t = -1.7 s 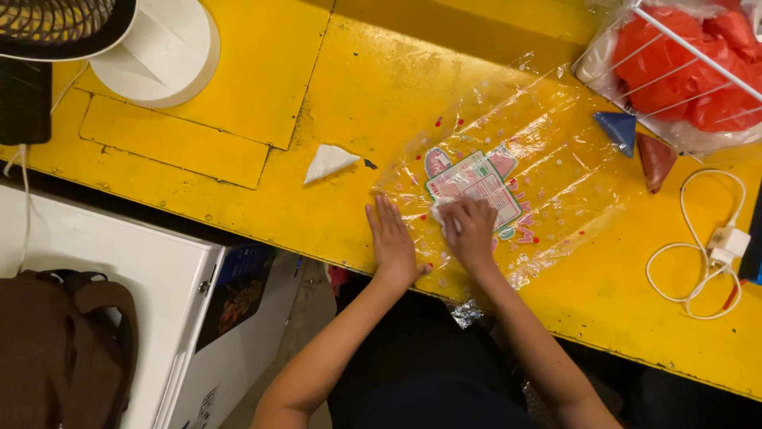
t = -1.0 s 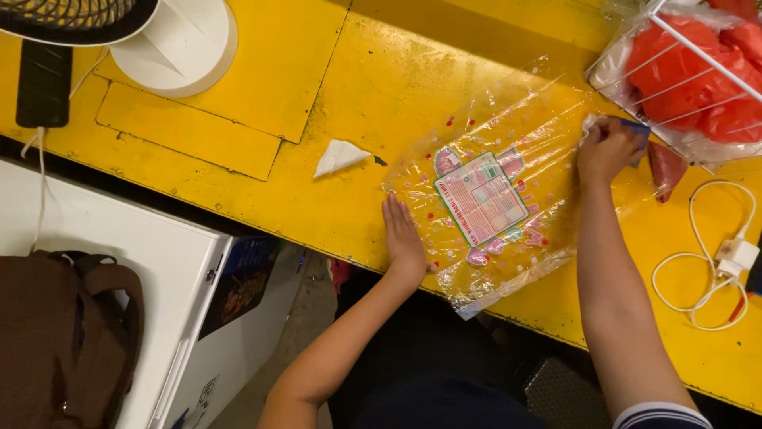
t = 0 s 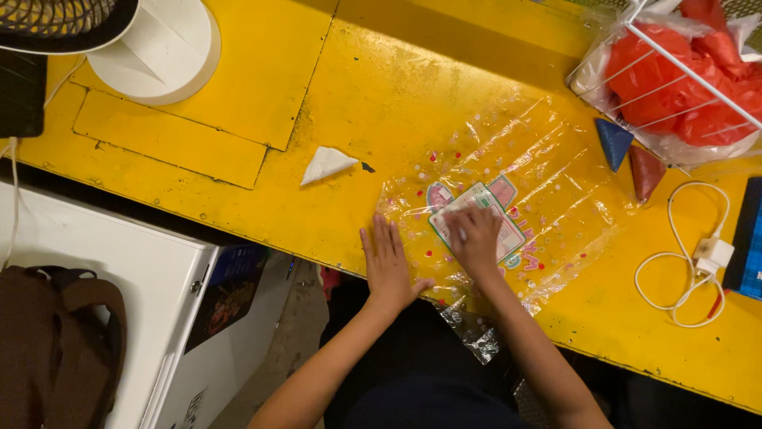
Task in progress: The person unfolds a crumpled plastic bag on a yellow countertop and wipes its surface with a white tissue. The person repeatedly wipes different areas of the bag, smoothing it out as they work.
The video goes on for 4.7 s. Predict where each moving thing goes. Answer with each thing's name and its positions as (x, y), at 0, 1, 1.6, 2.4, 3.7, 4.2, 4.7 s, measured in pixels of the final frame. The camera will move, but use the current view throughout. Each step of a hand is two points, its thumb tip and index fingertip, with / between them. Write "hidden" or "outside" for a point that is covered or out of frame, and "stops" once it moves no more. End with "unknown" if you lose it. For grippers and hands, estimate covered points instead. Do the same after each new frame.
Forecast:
clear printed plastic bag: (505, 217) (495, 221) (497, 216) (501, 225) (517, 234) (517, 234) (524, 230)
crumpled white tissue: (452, 220) (414, 233) (446, 198) (537, 135) (537, 130) (462, 187) (430, 197)
right hand: (448, 222)/(448, 219) (421, 242)/(418, 236) (446, 200)/(447, 197) (541, 129)/(544, 131) (541, 129)/(543, 128) (466, 191)/(470, 190) (433, 201)/(431, 197)

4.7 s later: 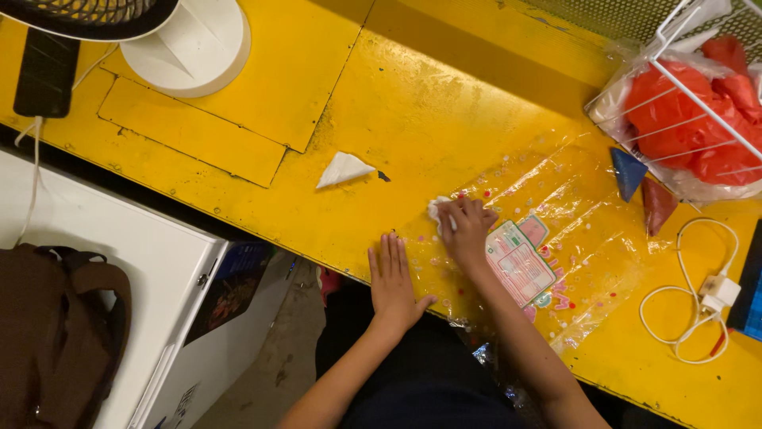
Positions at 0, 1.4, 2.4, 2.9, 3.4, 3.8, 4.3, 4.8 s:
clear printed plastic bag: (531, 250) (528, 257) (524, 254) (505, 237) (488, 211) (484, 214) (488, 217) (480, 213)
crumpled white tissue: (439, 210) (533, 208) (533, 167) (546, 169) (400, 230) (496, 163) (532, 148) (406, 264)
left hand: (434, 298)/(397, 241) (436, 299)/(398, 238) (435, 299)/(395, 238) (410, 271)/(375, 212) (412, 278)/(371, 216) (413, 281)/(371, 217) (418, 280)/(373, 217) (417, 296)/(385, 237)
right hand: (442, 214)/(441, 210) (539, 197)/(530, 188) (535, 168)/(538, 167) (549, 168)/(551, 170) (399, 230)/(399, 226) (499, 165)/(502, 164) (535, 144)/(537, 146) (405, 265)/(405, 259)

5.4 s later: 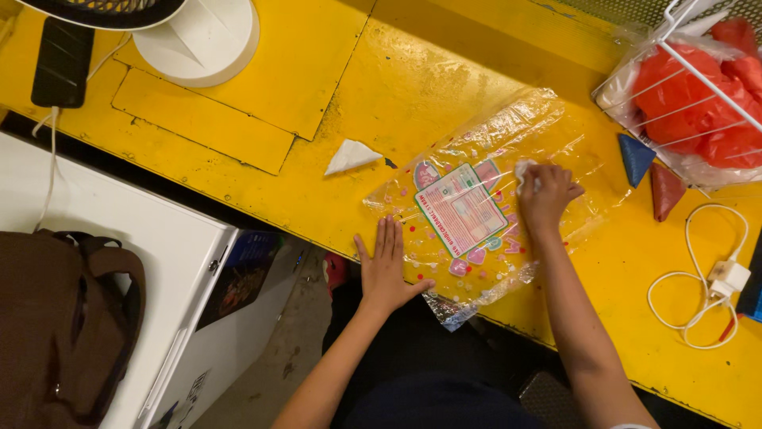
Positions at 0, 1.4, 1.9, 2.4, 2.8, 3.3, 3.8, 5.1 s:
clear printed plastic bag: (491, 200) (498, 186) (497, 185) (501, 180) (499, 185) (498, 185) (490, 166) (496, 166)
crumpled white tissue: (524, 173) (500, 213) (601, 177) (473, 232) (460, 248) (572, 196) (501, 222) (601, 184)
left hand: (432, 285)/(393, 223) (437, 279)/(409, 216) (437, 280)/(409, 217) (440, 279)/(424, 231) (440, 289)/(425, 235) (439, 287)/(422, 235) (442, 277)/(420, 219) (443, 283)/(425, 214)
right hand: (527, 175)/(529, 173) (500, 220)/(502, 215) (607, 179)/(608, 176) (478, 234)/(480, 232) (464, 253)/(463, 247) (576, 201)/(578, 201) (505, 228)/(506, 224) (605, 184)/(607, 184)

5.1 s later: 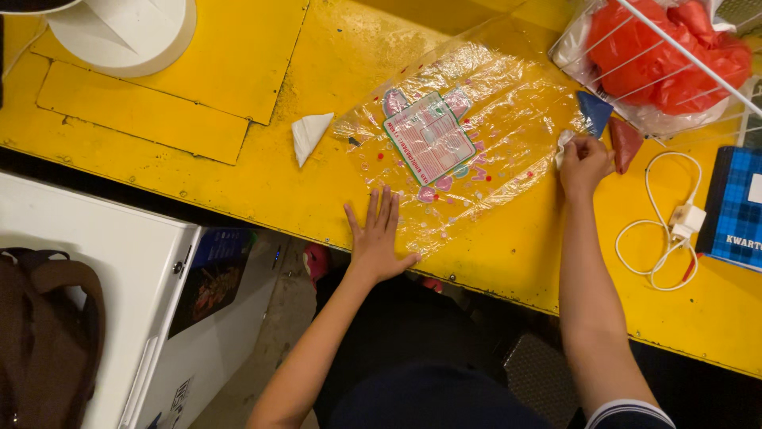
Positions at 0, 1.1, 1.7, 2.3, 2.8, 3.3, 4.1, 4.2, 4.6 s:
clear printed plastic bag: (460, 136) (417, 144) (435, 139) (406, 128) (421, 135) (473, 128) stops
crumpled white tissue: (566, 144) (624, 239) (478, 211) (471, 196) (483, 204) (521, 210) (422, 231) (436, 221) (500, 188)
left hand: (420, 261)/(394, 193) (290, 204)/(303, 194) (308, 168)/(293, 144) (330, 239)/(349, 199) (405, 244)/(412, 241) (419, 239)/(399, 226) (417, 248)/(402, 202) stops
right hand: (569, 143)/(571, 144) (661, 228)/(640, 223) (490, 210)/(492, 198) (486, 186)/(470, 173) (493, 196)/(483, 184) (519, 213)/(529, 210) (422, 234)/(423, 228) (436, 225)/(436, 219) (503, 191)/(504, 189)

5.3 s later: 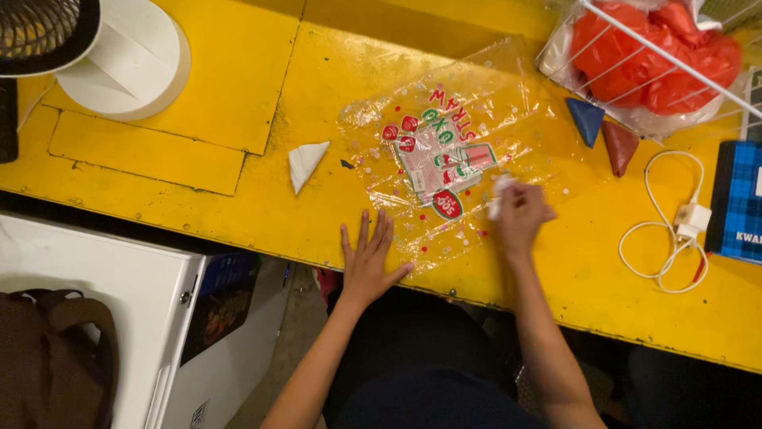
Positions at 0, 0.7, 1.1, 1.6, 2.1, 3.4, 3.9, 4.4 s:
clear printed plastic bag: (460, 150) (460, 153) (460, 154) (467, 180) (464, 176) (459, 180) (462, 189) (464, 191)
crumpled white tissue: (501, 193) (499, 188) (561, 155) (414, 248) (439, 237) (392, 256) (451, 199) (520, 147)
left hand: (411, 269)/(388, 220) (413, 269)/(384, 218) (415, 268)/(387, 216) (423, 287)/(393, 239) (417, 285)/(383, 225) (398, 271)/(367, 211) (404, 283)/(369, 218) (406, 281)/(369, 215)
right hand: (506, 192)/(508, 196) (502, 188)/(503, 188) (568, 151)/(571, 152) (413, 246)/(416, 243) (435, 233)/(435, 230) (385, 249)/(385, 245) (451, 199)/(453, 198) (521, 145)/(524, 144)

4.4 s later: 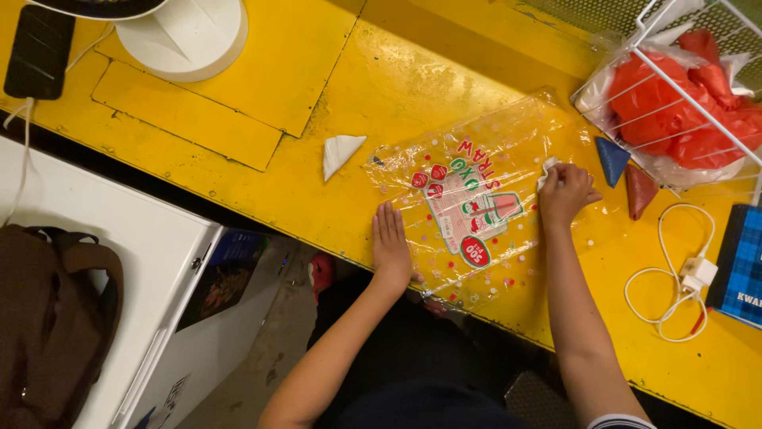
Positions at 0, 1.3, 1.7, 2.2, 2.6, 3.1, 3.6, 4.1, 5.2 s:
clear printed plastic bag: (491, 203) (503, 222) (505, 219) (502, 221) stops
crumpled white tissue: (549, 172) (460, 244) (506, 181) (543, 153) (418, 257) (473, 191) (535, 151) (413, 246) (491, 155)
left hand: (417, 281)/(393, 209) (433, 294)/(396, 229) (433, 293)/(396, 227) (433, 293)/(395, 225) (432, 292)/(394, 225) (435, 294)/(390, 227) (435, 296)/(391, 228) (433, 298)/(394, 230) (424, 268)/(397, 225)
right hand: (551, 170)/(553, 170) (454, 237)/(455, 232) (509, 179)/(512, 176) (550, 144)/(554, 145) (421, 252)/(421, 247) (475, 190)/(478, 187) (543, 144)/(545, 145) (411, 240)/(413, 234) (498, 141)/(502, 144)

